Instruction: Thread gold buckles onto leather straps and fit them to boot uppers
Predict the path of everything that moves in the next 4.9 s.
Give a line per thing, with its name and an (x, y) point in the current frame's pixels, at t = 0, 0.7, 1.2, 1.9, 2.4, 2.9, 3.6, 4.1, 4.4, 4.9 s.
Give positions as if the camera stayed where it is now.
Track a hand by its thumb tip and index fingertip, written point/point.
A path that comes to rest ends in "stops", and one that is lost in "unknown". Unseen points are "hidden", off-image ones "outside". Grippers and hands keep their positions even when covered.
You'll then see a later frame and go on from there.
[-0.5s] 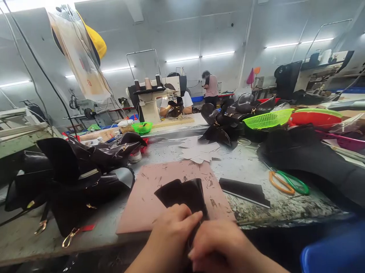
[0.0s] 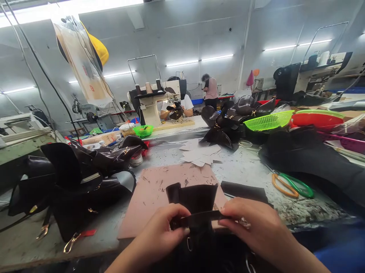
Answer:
dark leather boot upper with strap and gold buckle: (197, 211) (198, 214) (199, 209) (199, 213) (201, 210) (202, 211) (201, 214) (206, 215) (202, 213) (203, 215)
left hand: (188, 231)/(192, 225) (201, 224)/(199, 217) (199, 224)/(198, 215) (202, 229)/(205, 225) (204, 226)/(206, 222) (205, 229)/(203, 220) (205, 230)/(208, 229) (198, 232)/(208, 225) stops
right hand: (224, 216)/(223, 215) (208, 226)/(213, 226) (204, 247)/(211, 250) (217, 228)/(198, 209) (220, 247)/(212, 238) (206, 250)/(204, 258) (219, 227)/(213, 221) (216, 206)/(213, 210) (218, 228)/(211, 230) (208, 216)/(202, 221)

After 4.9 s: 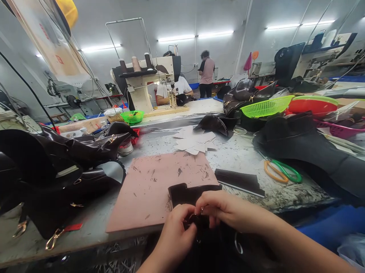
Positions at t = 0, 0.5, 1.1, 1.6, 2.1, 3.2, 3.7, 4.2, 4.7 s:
left hand: (189, 227)/(200, 217) (194, 222)/(198, 216) (193, 225)/(194, 216) (197, 223)/(192, 218) (193, 225)/(187, 220) (191, 234)/(192, 240) (188, 243)/(195, 237) (191, 252)/(196, 239) (187, 246)/(190, 234)
right hand: (201, 211)/(194, 216) (206, 209)/(202, 212) (202, 214)/(197, 218) (202, 220)/(201, 223) (204, 230)/(197, 221) (201, 220)/(200, 223) (200, 219)/(197, 219) (205, 234)/(200, 228) (196, 225)/(193, 218)

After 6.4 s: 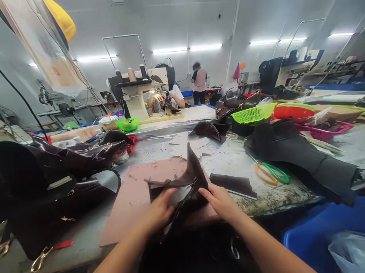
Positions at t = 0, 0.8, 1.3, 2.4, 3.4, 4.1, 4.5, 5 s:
dark leather boot upper with strap and gold buckle: (184, 191) (186, 183) (180, 190) (180, 190) (180, 190) (179, 199) (180, 195) (190, 203)
narrow black strip: hidden (218, 179) (196, 210) (143, 218) (161, 220) (170, 224) (175, 223) (193, 222)
left hand: (170, 207)/(178, 193) (175, 202)/(181, 194) (194, 210)/(191, 223) (128, 226)/(126, 221) (161, 228)/(161, 216) (167, 239)/(166, 245) (181, 234)/(179, 234) (188, 242)/(188, 244)

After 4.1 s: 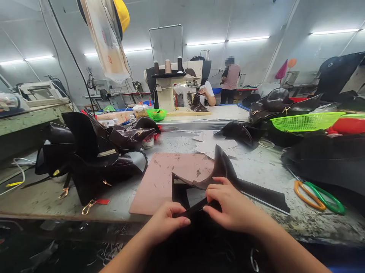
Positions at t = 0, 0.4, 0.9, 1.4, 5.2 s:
dark leather boot upper with strap and gold buckle: (208, 190) (209, 186) (221, 195) (224, 194) (241, 156)
narrow black strip: (195, 209) (200, 210) (220, 215) (223, 213) hidden
stack of black fabric pieces: (334, 167) (334, 167) (334, 167) (334, 167) (358, 171)
left hand: (193, 221)/(190, 226) (206, 221)/(203, 220) (211, 230)/(211, 232) (223, 229)/(221, 232) unknown
right hand: (205, 208)/(211, 211) (209, 209)/(211, 214) (241, 198)/(248, 197) (234, 208)/(225, 188) (312, 150)/(312, 149)

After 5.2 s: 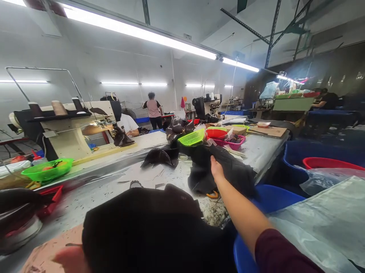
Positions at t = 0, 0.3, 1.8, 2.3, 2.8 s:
black fabric lining piece: hidden (159, 244) outside outside outside
right hand: (203, 164)/(204, 162) (191, 193)/(190, 183) outside/(158, 269) outside/(160, 240) outside

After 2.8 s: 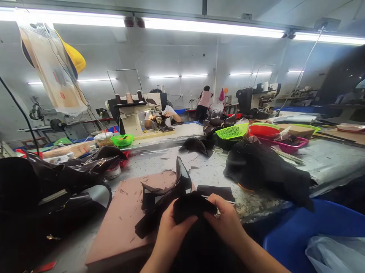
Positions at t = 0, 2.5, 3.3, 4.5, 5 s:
dark leather boot upper with strap and gold buckle: (169, 190) (142, 219) (138, 221) (166, 207) (166, 208)
black fabric lining piece: (197, 227) (143, 258) outside (167, 221) (167, 226)
left hand: (194, 215)/(190, 204) (137, 247)/(139, 239) outside/(115, 248) (161, 202)/(155, 216) (161, 224)/(163, 227)
right hand: (203, 208)/(209, 213) (162, 196)/(152, 186) outside (189, 215)/(199, 215) (188, 228)/(189, 233)

